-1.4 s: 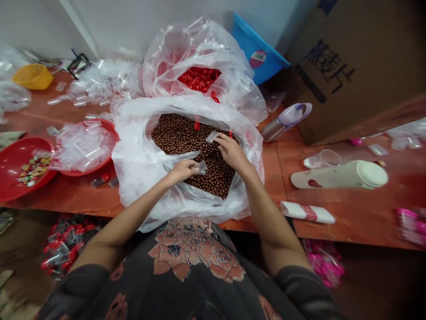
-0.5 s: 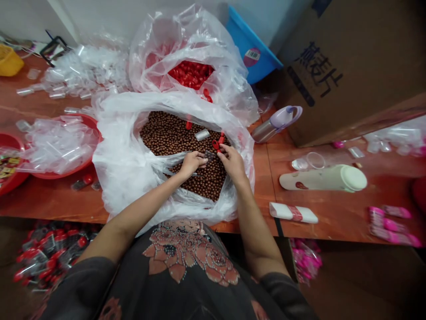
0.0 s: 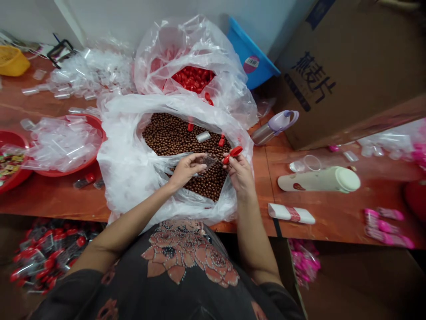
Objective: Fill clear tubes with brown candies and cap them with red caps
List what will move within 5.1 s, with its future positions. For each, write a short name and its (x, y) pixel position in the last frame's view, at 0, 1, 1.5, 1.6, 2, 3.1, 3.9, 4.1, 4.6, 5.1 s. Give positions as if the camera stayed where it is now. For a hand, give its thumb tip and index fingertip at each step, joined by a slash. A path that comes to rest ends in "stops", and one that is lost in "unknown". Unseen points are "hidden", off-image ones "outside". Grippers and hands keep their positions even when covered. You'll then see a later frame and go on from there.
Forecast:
clear plastic tube: (208, 161) (195, 175) (192, 178) (195, 179) (191, 190) (185, 193) (75, 197) hidden hidden hidden
red cap: (232, 156) (211, 166) (198, 172) (199, 171) (192, 180) (185, 183) (74, 189) hidden hidden hidden
left hand: (206, 166)/(205, 158) (195, 181)/(197, 171) (194, 184)/(198, 174) (196, 185)/(198, 175) (189, 167)/(197, 173) (185, 171)/(193, 173) (83, 190)/(85, 185) (89, 182)/(81, 173) unknown
right hand: (229, 157)/(229, 151) (210, 169)/(209, 162) (199, 183)/(195, 167) (192, 191)/(196, 166) (184, 196)/(187, 175) (176, 199)/(183, 174) (168, 201)/(161, 183) (183, 189)/(179, 174) (220, 160)/(217, 150) (215, 152)/(214, 149)

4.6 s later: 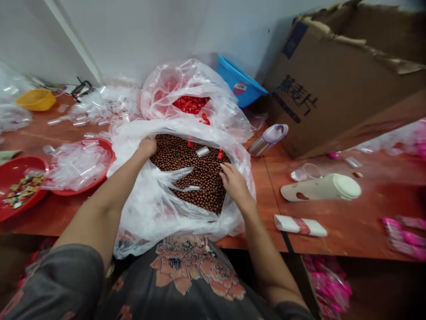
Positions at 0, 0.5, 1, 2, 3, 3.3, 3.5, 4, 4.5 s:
clear plastic tube: hidden hidden (203, 176) hidden (211, 181) (207, 186) (205, 187) (199, 193) (196, 199)
red cap: (220, 155) (216, 157) (236, 176) (227, 199) (227, 176) (210, 179) (209, 181) (203, 184) (196, 189)
right hand: (220, 172)/(216, 162) (216, 164)/(214, 162) (235, 182)/(238, 173) (228, 202)/(225, 194) (227, 182)/(227, 171) (215, 184)/(209, 174) (215, 187)/(207, 177) (196, 201)/(201, 178) (192, 205)/(194, 186)

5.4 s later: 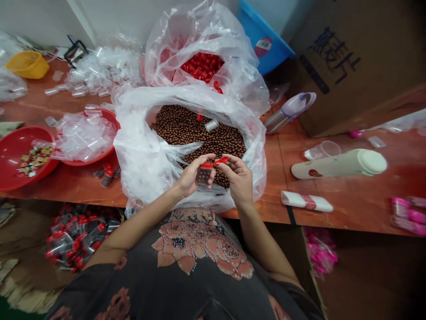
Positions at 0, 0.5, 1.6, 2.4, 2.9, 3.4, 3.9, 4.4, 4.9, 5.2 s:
clear plastic tube: (212, 125) (212, 125) (212, 125) (212, 125) (212, 125) (212, 125) (203, 134) (184, 137) (198, 127) (202, 125)
red cap: (199, 117) (199, 117) (199, 117) (199, 117) (199, 117) (199, 117) (199, 117) (199, 122) (235, 153) (233, 160)
left hand: (207, 155)/(217, 156) (203, 152)/(210, 173) (120, 173)/(112, 164) (61, 215)/(37, 216) (172, 130)/(177, 127) (197, 123)/(203, 119) (203, 140)/(206, 130) (183, 140)/(186, 138) (201, 132)/(202, 128) (205, 129)/(203, 125)
right hand: (221, 164)/(221, 155) (197, 186)/(204, 160) (186, 185)/(179, 171) (191, 188)/(186, 175) unknown

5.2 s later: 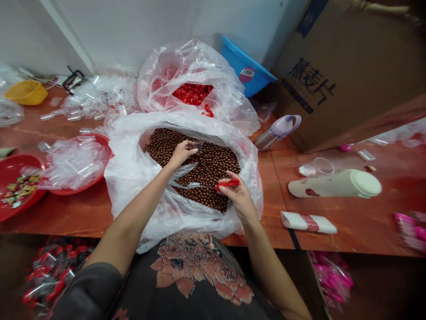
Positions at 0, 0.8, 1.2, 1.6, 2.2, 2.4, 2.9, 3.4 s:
clear plastic tube: (195, 147) (199, 188) (198, 196) (203, 203) (198, 207) (201, 209) (194, 214) (191, 220)
red cap: (227, 184) (212, 184) (208, 195) (211, 198) (206, 200) (205, 202) (204, 207) (202, 216)
left hand: (198, 150)/(196, 146) (201, 194)/(205, 184) (201, 200)/(206, 192) (203, 204)/(208, 198) (200, 188)/(209, 201) (199, 186)/(206, 199) (197, 190)/(204, 188) (197, 193)/(207, 199)
right hand: (220, 186)/(226, 173) (210, 183)/(213, 178) (206, 197)/(206, 193) (210, 198)/(209, 194) (193, 218)/(202, 193) (190, 220)/(198, 195) (200, 210)/(194, 200) (201, 218)/(194, 208)

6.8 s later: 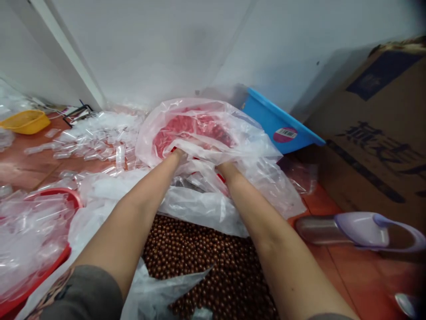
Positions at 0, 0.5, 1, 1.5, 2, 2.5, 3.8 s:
bunch of red caps: hidden (211, 153) outside (247, 317) (232, 315) stops
red plastic bowl: (30, 253) (30, 253) (30, 253) (30, 253) (30, 253) (30, 253) outside
pile of clear tubes: (28, 244) (28, 244) (28, 244) (28, 244) (28, 244) (28, 244) outside

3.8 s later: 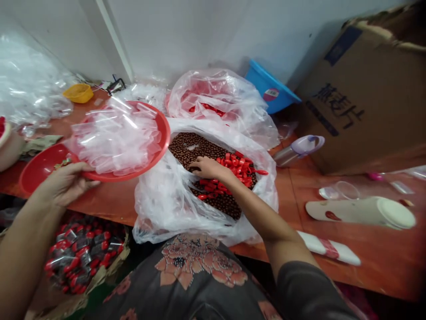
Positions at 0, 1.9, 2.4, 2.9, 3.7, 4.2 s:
bunch of red caps: (230, 174) (238, 165) (234, 180) stops
red plastic bowl: (118, 142) hidden hidden (175, 148) (105, 176) (98, 193)
pile of clear tubes: (116, 138) (189, 146) stops
right hand: (194, 173)/(189, 167) (234, 179)/(229, 173) (233, 234)/(223, 214) (251, 205)/(246, 203) (222, 251)/(213, 232) (215, 247)/(207, 249)

